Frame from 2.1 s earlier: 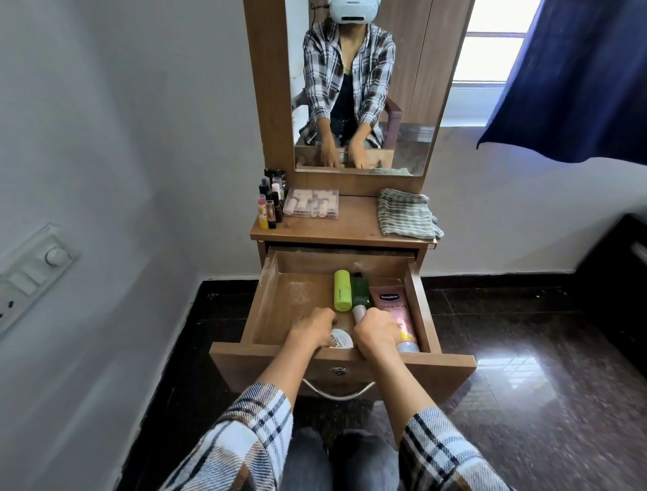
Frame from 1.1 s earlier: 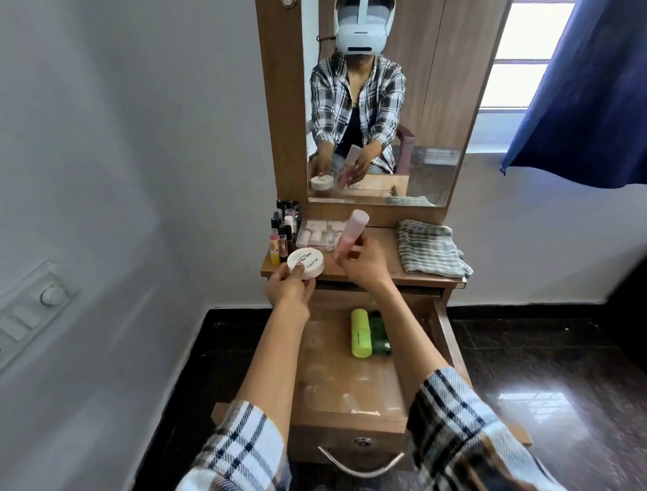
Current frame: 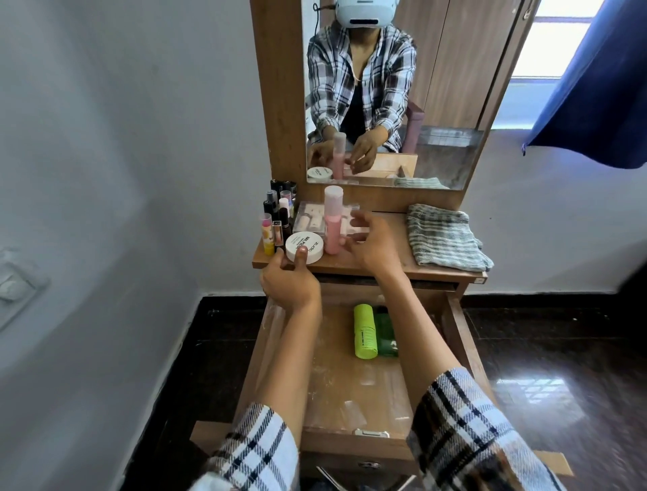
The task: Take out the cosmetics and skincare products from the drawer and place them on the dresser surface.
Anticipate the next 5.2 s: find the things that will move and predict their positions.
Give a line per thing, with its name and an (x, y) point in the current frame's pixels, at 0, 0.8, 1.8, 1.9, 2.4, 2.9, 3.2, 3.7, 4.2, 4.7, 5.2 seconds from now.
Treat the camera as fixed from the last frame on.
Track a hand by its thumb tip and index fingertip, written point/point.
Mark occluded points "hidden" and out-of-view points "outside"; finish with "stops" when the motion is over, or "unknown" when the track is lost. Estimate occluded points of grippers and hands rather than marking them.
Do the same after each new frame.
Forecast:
lime green bottle: (365, 331) (367, 331) (356, 330) (357, 329) (362, 250) (349, 241) (352, 238) stops
dark green bottle with black cap: (385, 332) (384, 333) (378, 336) (378, 339) (395, 252) (377, 235) (372, 238) stops
pink Vaseline tube: (441, 370) (441, 370) (441, 370) (441, 370) (441, 370) (441, 370) (441, 370) (441, 370) (441, 370) (430, 367) (419, 365)
left hand: (300, 245)/(278, 248) (373, 324)/(346, 326) (371, 337)/(348, 333) (371, 339)/(349, 334) (371, 274)/(352, 253) (357, 259)/(340, 240) (354, 258)/(347, 241) (351, 253)/(338, 241) (401, 324)/(370, 303) (419, 399)/(430, 387) (413, 409)/(423, 400)
right hand: (343, 240)/(352, 213) (390, 325)/(403, 322) (375, 334)/(391, 329) (376, 337)/(389, 332) (388, 251)/(400, 250) (370, 238)/(380, 237) (373, 251)/(377, 243) (372, 250)/(378, 243) (450, 319)/(471, 299) (446, 375)/(445, 370) (455, 382)/(453, 375)

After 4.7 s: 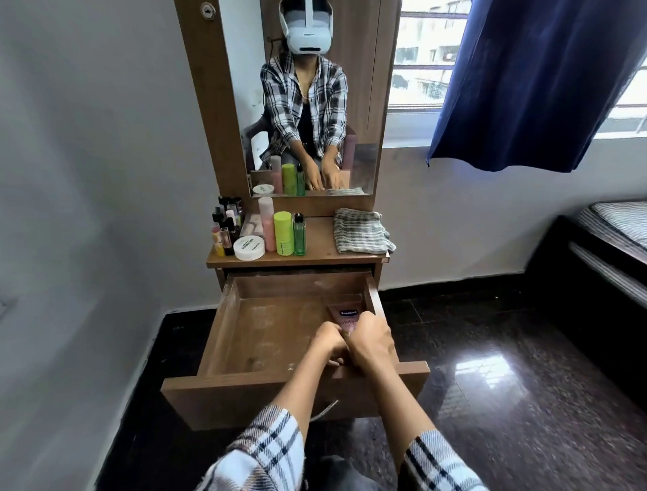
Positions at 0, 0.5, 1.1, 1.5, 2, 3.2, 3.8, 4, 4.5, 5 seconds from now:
pink Vaseline tube: (350, 326) (342, 326) (351, 272) (346, 203) (328, 224) (319, 227) (320, 237) stops
grey striped cloth: (361, 232) (361, 232) (361, 232) (361, 232) (361, 232) (361, 232) (361, 232) (364, 224) (367, 232) (393, 278)
left hand: (343, 351)/(351, 342) (339, 360)/(344, 350) (357, 300)/(337, 284) (356, 251)/(339, 219) (320, 253)/(320, 227) (321, 248)/(316, 226) (356, 221)/(352, 205) (358, 235)/(348, 219) (365, 245)/(355, 230) (369, 286)/(373, 274)
right hand: (358, 328)/(360, 326) (366, 332)/(367, 330) (353, 302)/(364, 286) (350, 234)/(356, 220) (329, 259)/(334, 233) (337, 254)/(339, 227) (369, 227)/(373, 211) (368, 230)/(370, 217) (373, 239)/(377, 232) (373, 285)/(382, 275)

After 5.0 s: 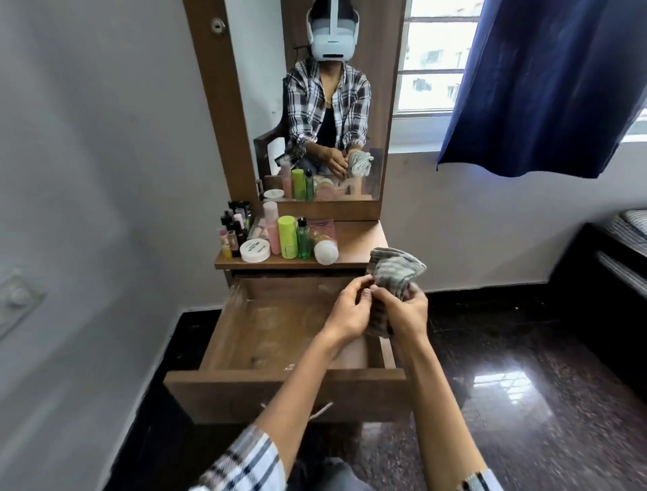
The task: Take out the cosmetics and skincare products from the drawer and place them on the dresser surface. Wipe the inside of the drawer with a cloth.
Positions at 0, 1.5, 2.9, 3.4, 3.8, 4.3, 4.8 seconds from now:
grey striped cloth: (391, 283) (239, 304) (245, 276) (264, 294) (236, 290) (291, 289) (251, 294)
left hand: (367, 290)/(373, 278) (240, 295)/(269, 290) (237, 321)/(238, 317) (239, 324)/(241, 323) (239, 325)/(240, 323) (249, 322)/(252, 322) (281, 347)/(278, 341)
right hand: (370, 290)/(381, 279) (251, 304)/(258, 285) (231, 293)/(228, 290) (289, 286)/(293, 286) (243, 283)/(232, 265) (306, 277)/(301, 267) (258, 280)/(247, 271)

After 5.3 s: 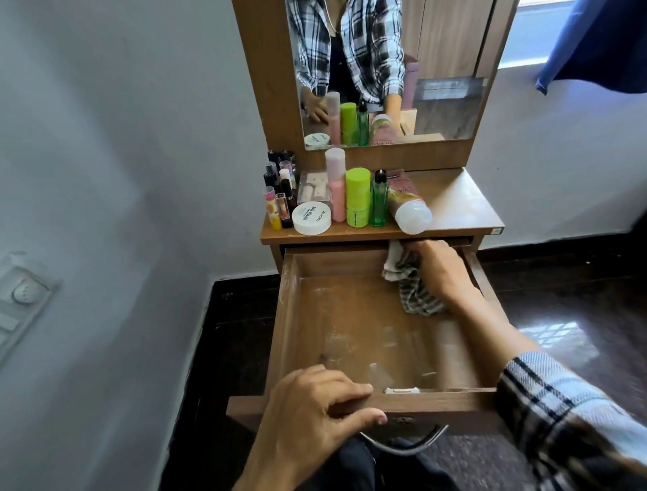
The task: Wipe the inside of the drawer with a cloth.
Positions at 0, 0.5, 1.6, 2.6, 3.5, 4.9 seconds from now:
grey striped cloth: (410, 280) (321, 277) (410, 269) (426, 275) (475, 275) (473, 314)
left hand: (393, 416)/(377, 386) (363, 414)/(352, 385) (374, 423)/(358, 380) (374, 426)/(359, 386) (381, 440)/(364, 397) (357, 426)/(362, 401)
right hand: (424, 250)/(405, 240) (304, 276)/(287, 246) (405, 253)/(400, 253) (444, 249)/(442, 242) (468, 262)/(493, 252) (474, 285)/(490, 275)

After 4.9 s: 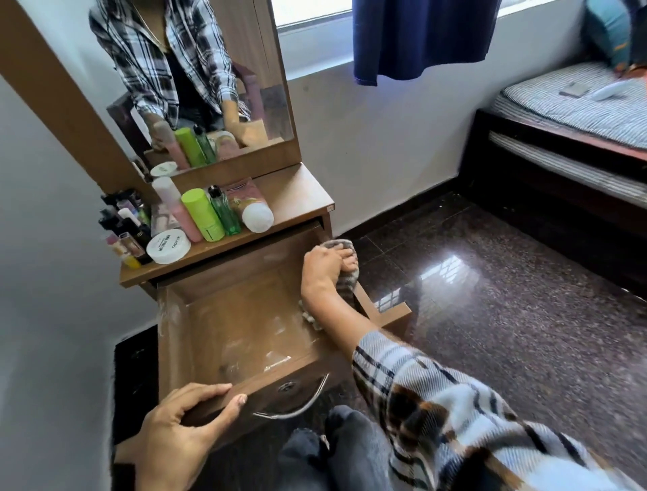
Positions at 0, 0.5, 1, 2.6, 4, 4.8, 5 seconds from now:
grey striped cloth: (339, 278) (337, 278) (336, 277) (342, 288) (329, 312) (188, 349) (169, 378)
left hand: (246, 408)/(238, 386) (245, 405)/(238, 387) (247, 407)/(236, 385) (245, 403)/(234, 384) (248, 394)/(232, 394) (190, 412)/(155, 393) (194, 415)/(133, 409)

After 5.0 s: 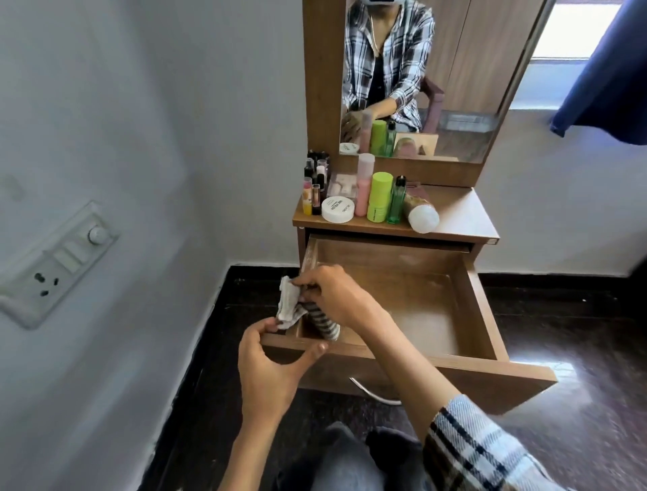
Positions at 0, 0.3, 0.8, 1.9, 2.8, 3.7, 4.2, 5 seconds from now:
grey striped cloth: (304, 309) (286, 321) (297, 280) (298, 275) (307, 291) (307, 267) (310, 328) (348, 329)
left hand: (328, 347)/(281, 316) (326, 347)/(267, 324) (323, 341)/(268, 321) (320, 337)/(264, 317) (312, 353)/(269, 324) (319, 340)/(266, 323) (309, 353)/(276, 331) (318, 340)/(265, 320)
right hand: (306, 293)/(291, 280) (292, 329)/(291, 328) (294, 274)/(291, 269) (302, 268)/(298, 265) (294, 281)/(300, 262) (308, 248)/(310, 246) (298, 310)/(296, 304) (324, 319)/(317, 313)

